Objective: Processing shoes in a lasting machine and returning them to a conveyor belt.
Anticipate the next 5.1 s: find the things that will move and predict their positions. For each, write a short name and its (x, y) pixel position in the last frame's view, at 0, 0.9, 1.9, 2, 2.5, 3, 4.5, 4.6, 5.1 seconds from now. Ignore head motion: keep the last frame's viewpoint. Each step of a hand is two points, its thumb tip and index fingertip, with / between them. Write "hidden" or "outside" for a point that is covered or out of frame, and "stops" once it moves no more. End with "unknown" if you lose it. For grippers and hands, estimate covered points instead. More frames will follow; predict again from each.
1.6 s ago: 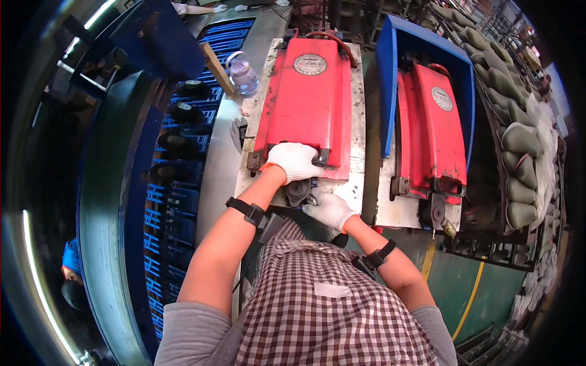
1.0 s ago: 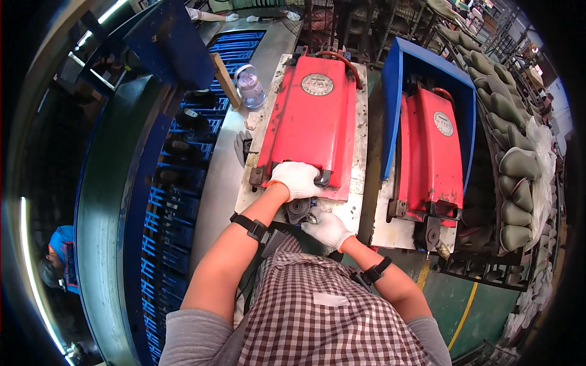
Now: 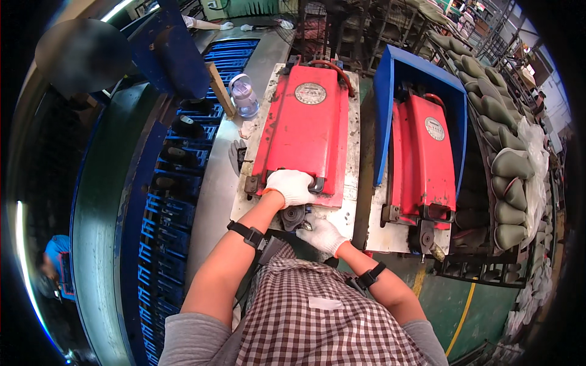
dark latch with brass-colored lever: (432, 246) (432, 246) (432, 246) (432, 246) (432, 246) (410, 247) (402, 248) stops
black shoe on a last: hidden hidden hidden hidden hidden hidden (215, 203) (189, 201) (157, 205)
right hand: (298, 231)/(301, 221) (297, 232)/(299, 222) (296, 232)/(299, 223) (297, 232)/(300, 223) (381, 222)/(379, 220) (400, 259)/(405, 262) (266, 230)/(259, 203) (245, 231)/(240, 205) (273, 220)/(266, 207)

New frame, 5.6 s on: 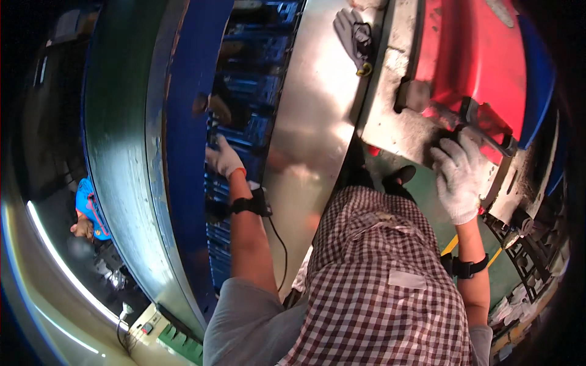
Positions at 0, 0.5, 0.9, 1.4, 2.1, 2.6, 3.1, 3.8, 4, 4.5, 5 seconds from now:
red press lid with white round label: hidden hidden hidden hidden hidden hidden (567, 162) (544, 136) stops
black perforated shoe on a last: hidden (208, 213) (218, 211) (456, 146) (530, 142) (532, 135) hidden hidden hidden hidden hidden
left hand: (220, 137)/(199, 144) (202, 201)/(205, 200) (217, 214)/(224, 208) (430, 211)/(432, 158) unknown
right hand: (441, 168)/(437, 152) (449, 164)/(442, 151) (440, 166)/(436, 153) (452, 219)/(477, 156) (526, 144)/(537, 135) (529, 142)/(539, 134) (502, 220)/(499, 221) (506, 235)/(505, 229) (508, 227)/(511, 220) (487, 186)/(482, 172) (420, 155)/(426, 145)

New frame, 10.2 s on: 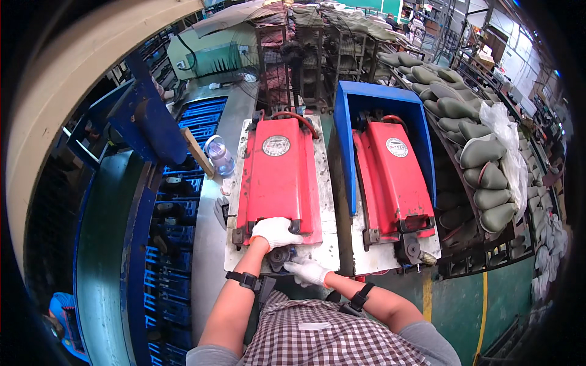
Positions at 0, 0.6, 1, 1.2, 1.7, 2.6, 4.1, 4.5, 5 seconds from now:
red press lid with dark round label: (276, 178) (277, 179) (276, 159) (271, 142) (283, 124) (283, 124) (283, 124) (283, 124) (292, 134)
metal latch with brass-colored lever: (279, 261) (280, 266) (270, 271) stops
black shoe on a last: hidden hidden hidden hidden (239, 207) (163, 267) (160, 247) hidden hidden
black shoe on a last: hidden hidden hidden hidden hidden hidden (258, 196) (274, 185) (275, 185)
left hand: (302, 242)/(285, 233) (301, 239)/(288, 232) (286, 180)/(283, 159) (279, 170)/(275, 134) (220, 240)/(227, 230) (161, 270)/(151, 270) (219, 237)/(208, 216) (189, 208)/(167, 181) (255, 105)/(254, 92)
right hand: (284, 264)/(288, 268) (260, 274)/(267, 292) (276, 235)/(280, 229) (266, 211)/(283, 186) (268, 214)/(268, 209) (275, 249)/(278, 248) (258, 213)/(272, 190) (269, 205)/(278, 182) (273, 211)/(287, 190)

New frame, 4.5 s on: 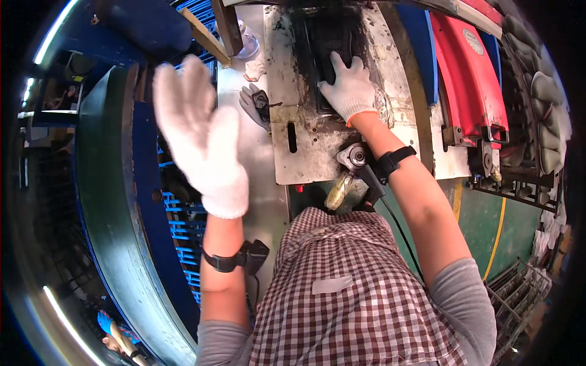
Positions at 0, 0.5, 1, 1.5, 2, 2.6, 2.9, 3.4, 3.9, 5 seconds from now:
red press lid with dark round label: (403, 4) outside (343, 44) (337, 53) stops
red press lid with white round label: (469, 78) (469, 78) (469, 78) (469, 78) (469, 78) (469, 78) (476, 71) (527, 46) (477, 5) (477, 5)
metal latch with brass-colored lever: (346, 176) (346, 176) (346, 176) (347, 180) (393, 169) stops
dark latch with brass-colored lever: (491, 167) (491, 167) (491, 167) (491, 167) (491, 167) (479, 163) (477, 175) (483, 173) stops
black perforated shoe on a last: hidden hidden hidden hidden hidden hidden hidden (467, 100) (469, 134) (408, 203)
right hand: (325, 83)/(336, 53) (334, 92)/(350, 64) (359, 201)/(355, 198) (334, 202)/(315, 203) (441, 169)/(439, 173) (480, 171)/(486, 169) (474, 185)/(476, 173) (458, 97)/(469, 79) (490, 149)/(469, 135) (428, 193)/(400, 180)

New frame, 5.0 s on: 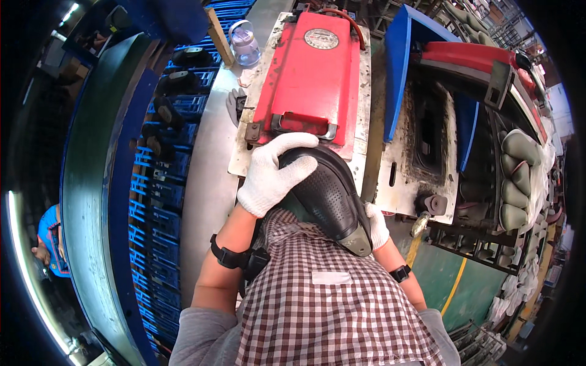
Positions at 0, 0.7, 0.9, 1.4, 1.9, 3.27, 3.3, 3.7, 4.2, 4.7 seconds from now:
black perforated shoe on a last: (328, 195) (311, 192) (293, 191) (201, 183) (167, 187) (156, 166) stops
left hand: (311, 165)/(312, 140) (286, 157)/(280, 138) (261, 153)/(256, 144) (182, 181)/(211, 164) (160, 180)/(165, 183) (182, 190)/(166, 186) (184, 190)/(167, 185) (195, 191)/(188, 182) (268, 207)/(277, 222) (226, 224)/(251, 214)
right hand: (363, 211)/(341, 196) (355, 204)/(333, 190) (342, 193)/(324, 186) (233, 179)/(231, 167) (299, 174)/(290, 160) (209, 194)/(217, 193) (216, 195)/(225, 194) (336, 237)/(340, 242) (315, 260)/(316, 249) (424, 283)/(413, 263)

